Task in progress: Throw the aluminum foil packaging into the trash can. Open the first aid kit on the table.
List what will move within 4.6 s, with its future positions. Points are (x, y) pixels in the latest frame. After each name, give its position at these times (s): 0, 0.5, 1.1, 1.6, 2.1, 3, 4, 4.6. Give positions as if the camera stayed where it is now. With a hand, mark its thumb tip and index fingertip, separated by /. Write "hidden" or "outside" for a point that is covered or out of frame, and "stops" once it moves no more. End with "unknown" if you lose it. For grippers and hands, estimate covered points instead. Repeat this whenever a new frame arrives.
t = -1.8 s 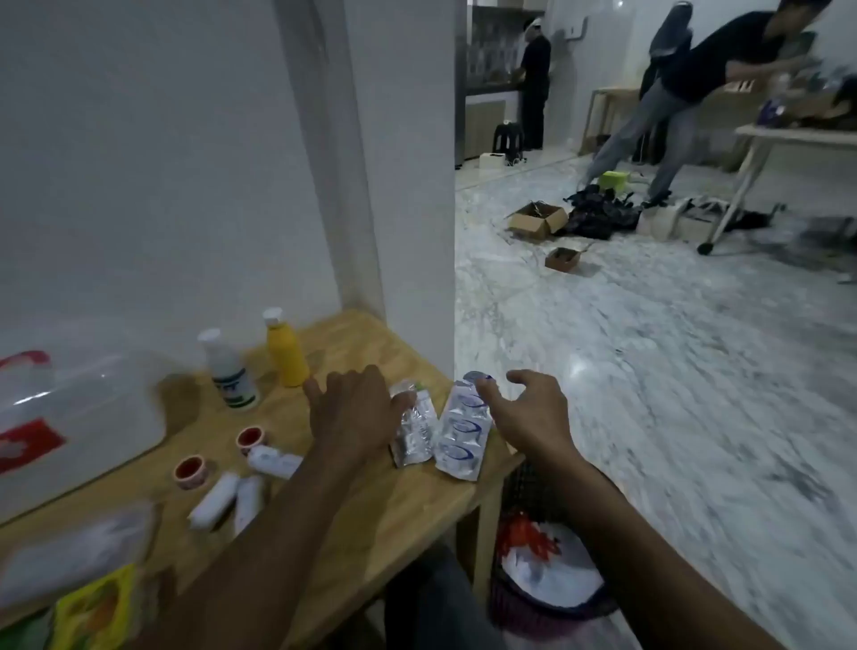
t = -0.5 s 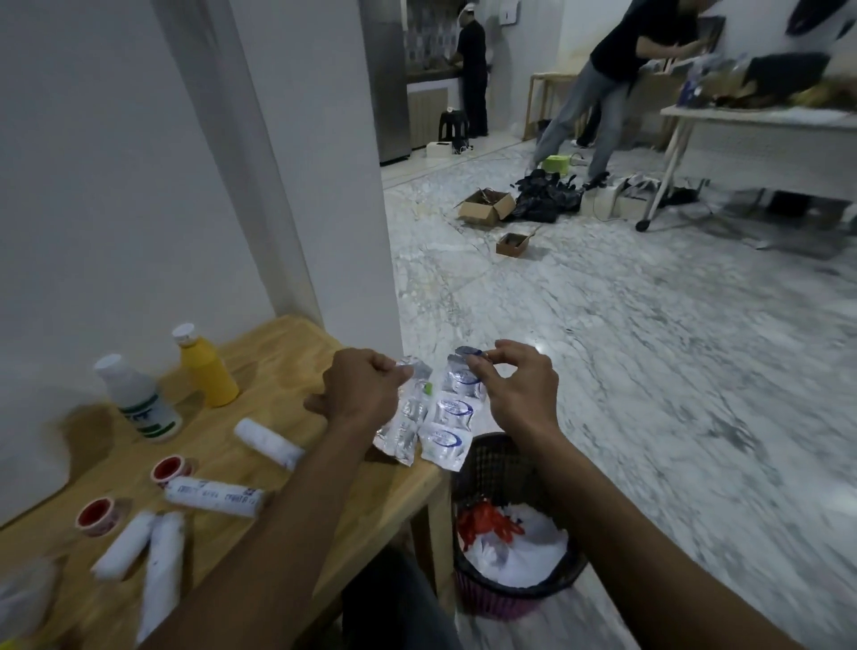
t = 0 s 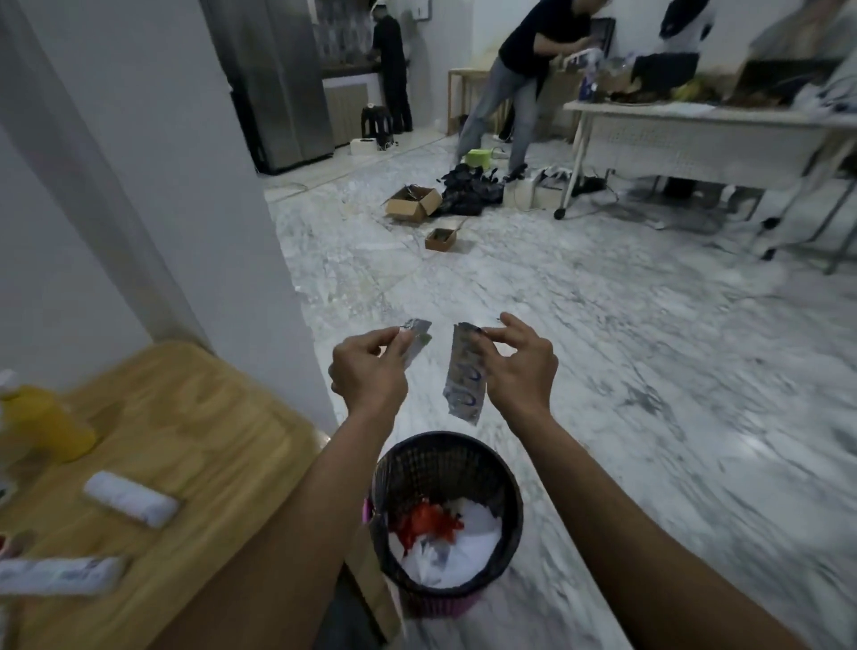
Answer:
crumpled silver foil pack: (414, 340) (436, 441) (439, 541) (439, 541) (439, 541) hidden hidden hidden
silver foil pack with blue ovals: (466, 374) (476, 462) (466, 539) (466, 539) (466, 539) hidden hidden hidden
left hand: (410, 329)/(402, 327) (439, 426)/(431, 423) (437, 448)/(417, 441) (434, 435)/(413, 431) (389, 378)/(403, 405) outside outside outside
right hand: (472, 329)/(477, 329) (483, 422)/(486, 422) (456, 450)/(473, 444) (462, 440)/(476, 432) (446, 372)/(430, 387) outside outside outside

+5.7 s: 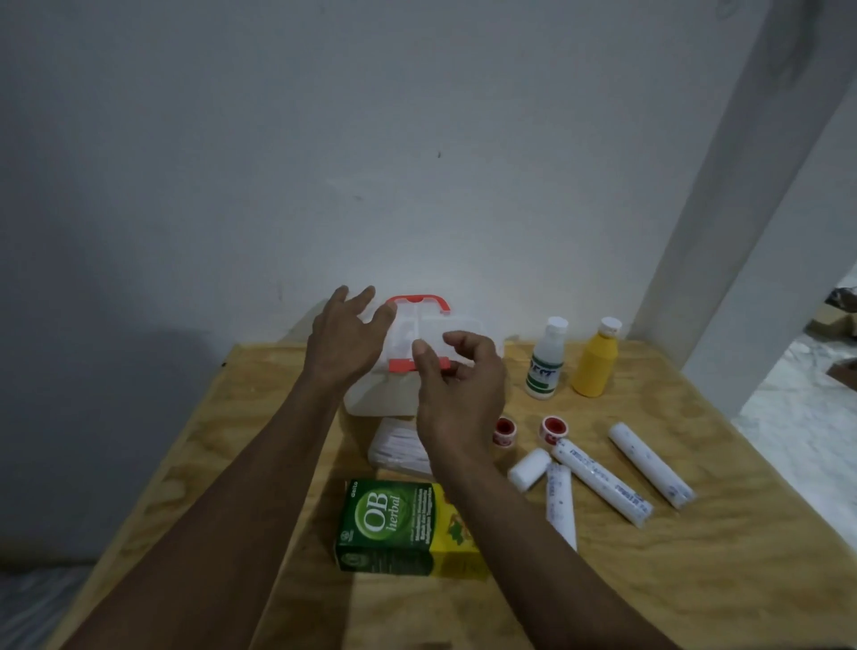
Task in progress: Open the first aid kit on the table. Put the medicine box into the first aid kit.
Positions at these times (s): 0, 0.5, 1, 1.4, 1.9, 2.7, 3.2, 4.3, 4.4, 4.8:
translucent first aid kit with red latch: (414, 359) (413, 359) (419, 342) (420, 333) stops
green and yellow medicine box: (414, 528) (414, 528) (414, 528) (414, 528) (414, 528) (414, 528) (406, 525) (497, 315) (494, 316) (473, 335)
left hand: (389, 300)/(369, 283) (382, 295)/(363, 284) (349, 270)/(319, 268) (398, 309)/(355, 288) (395, 321)/(356, 293) (386, 332)/(354, 304) (383, 333)/(357, 309) (381, 337)/(358, 312) (383, 335)/(356, 307) (386, 330)/(359, 301)
right hand: (420, 337)/(443, 330) (427, 347)/(435, 337) (431, 230)/(436, 218) (429, 178)/(435, 160) (427, 180)/(433, 171) (463, 317)/(467, 289) (427, 546)/(438, 457) (509, 307)/(506, 279) (502, 307)/(497, 278) (470, 323)/(465, 292)

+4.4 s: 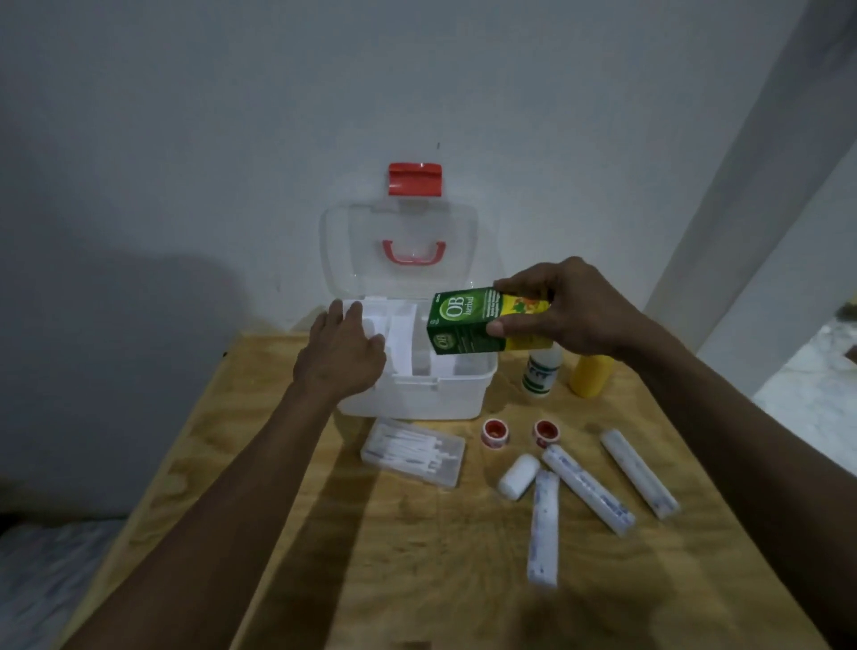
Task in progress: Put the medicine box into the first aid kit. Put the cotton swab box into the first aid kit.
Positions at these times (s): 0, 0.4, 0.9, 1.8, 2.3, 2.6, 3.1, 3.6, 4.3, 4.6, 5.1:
green and yellow medicine box: (490, 320) (469, 333) (448, 356) (440, 366) (427, 367) stops
clear cotton swab box: (414, 452) (414, 452) (414, 452) (414, 452) (414, 452) (414, 452) (414, 452) (414, 452) (414, 450) (415, 456) (458, 439)
right hand: (494, 324)/(494, 284) (464, 331)/(462, 293) (429, 359)/(429, 323) (436, 341)/(424, 329) (410, 324)/(416, 301) (400, 324)/(412, 288) (410, 323)/(416, 289) (435, 365)/(446, 350) (413, 471)/(429, 422) (416, 475)/(431, 422) (461, 464)/(471, 401)

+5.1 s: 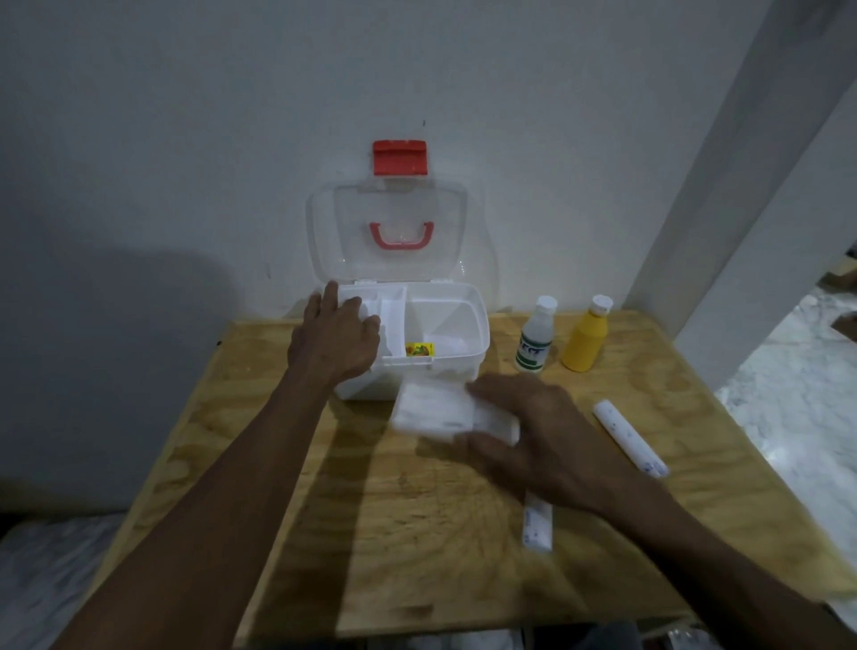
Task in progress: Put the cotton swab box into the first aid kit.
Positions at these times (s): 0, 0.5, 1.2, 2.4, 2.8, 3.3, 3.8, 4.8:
clear cotton swab box: (453, 413) (448, 305) (427, 324) (418, 318) hidden hidden hidden hidden
left hand: (371, 314)/(355, 296) (373, 316)/(356, 296) (372, 318)/(356, 296) (373, 317)/(357, 298) (374, 317)/(359, 301) (374, 317)/(361, 299) (374, 317)/(359, 299) (469, 374)/(457, 353)
right hand: (456, 436)/(464, 375) (457, 314)/(467, 290) (426, 338)/(426, 309) (412, 299)/(418, 275) (405, 301)/(411, 271) (398, 303)/(398, 281) (397, 300)/(401, 281) (551, 377)/(555, 367)

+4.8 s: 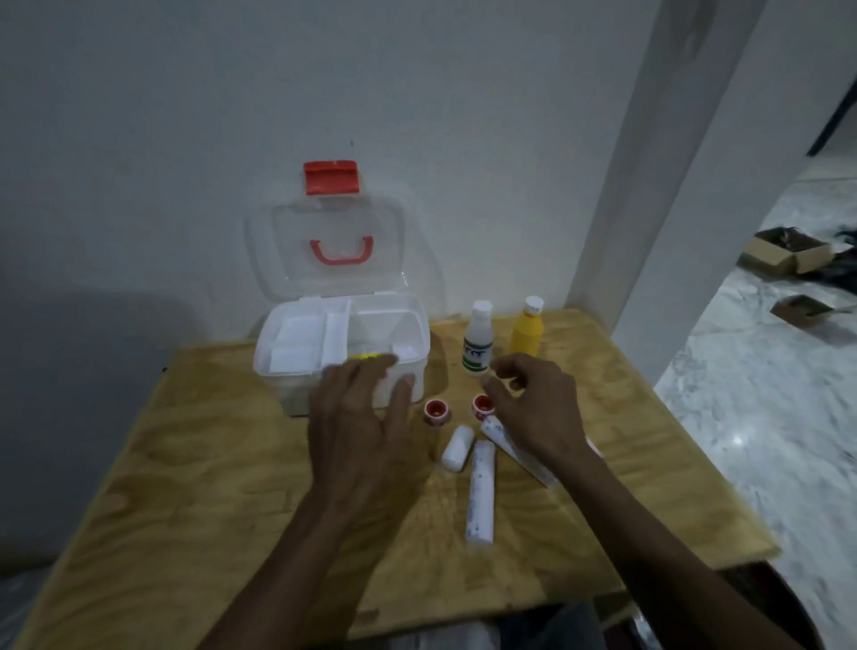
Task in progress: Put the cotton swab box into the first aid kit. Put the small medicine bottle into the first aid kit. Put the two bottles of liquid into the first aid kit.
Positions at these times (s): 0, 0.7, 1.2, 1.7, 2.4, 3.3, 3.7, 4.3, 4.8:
small red and white tape roll: (437, 410) (432, 412) (430, 416) (321, 350) (288, 323) (282, 329) stops
small red and white tape roll: (483, 405) (470, 403) (473, 401) (399, 329) (306, 310) (308, 320) stops
left hand: (403, 380)/(393, 361) (436, 418)/(438, 415) (430, 419)/(433, 418) (324, 355)/(323, 348) (285, 324)/(278, 317) (285, 324)/(277, 316) (392, 306)/(377, 277) (497, 322)/(483, 299) (492, 312)/(484, 296)
right hand: (487, 376)/(491, 366) (466, 401)/(469, 400) (472, 401)/(473, 411) (393, 330)/(397, 336) (298, 309)/(304, 307) (313, 305)/(314, 298) (462, 281)/(463, 272) (525, 314)/(537, 296) (527, 307)/(534, 297)

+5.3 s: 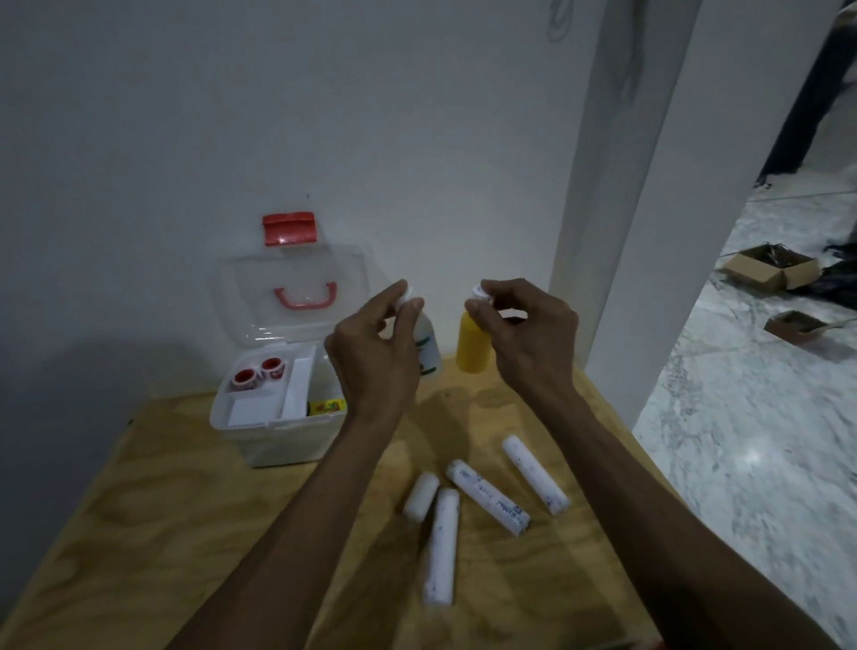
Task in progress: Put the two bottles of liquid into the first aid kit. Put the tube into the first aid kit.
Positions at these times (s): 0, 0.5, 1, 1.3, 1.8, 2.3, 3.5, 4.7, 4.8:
white bottle with green label: (422, 336) (311, 325) (347, 353) (352, 355) (361, 361) (361, 363) (354, 349) (354, 349) hidden
yellow bottle with white cap: (474, 332) (360, 342) (364, 372) (367, 379) (365, 382) (366, 382) (364, 372) (364, 372) hidden
short white gauze roll: (420, 497) (420, 497) (420, 497) (420, 497) (420, 497) (420, 497) (425, 493) (259, 403) (244, 390)
long white wrapped tube: (442, 547) (442, 547) (442, 547) (442, 547) (442, 547) (442, 547) (450, 544) (320, 394) (300, 373)
left hand: (414, 295)/(400, 277) (304, 287)/(294, 273) (347, 321)/(343, 308) (359, 328)/(357, 315) (355, 343)/(364, 327) (357, 340)/(363, 328) (431, 491)/(420, 468) (252, 417)/(242, 391) (236, 399)/(228, 377)
right hand: (476, 297)/(483, 287) (358, 310)/(367, 297) (358, 342)/(364, 330) (358, 360)/(363, 350) (358, 367)/(362, 351) (358, 361)/(365, 349) (441, 512)/(455, 527) (305, 398)/(319, 385) (288, 374)/(299, 366)

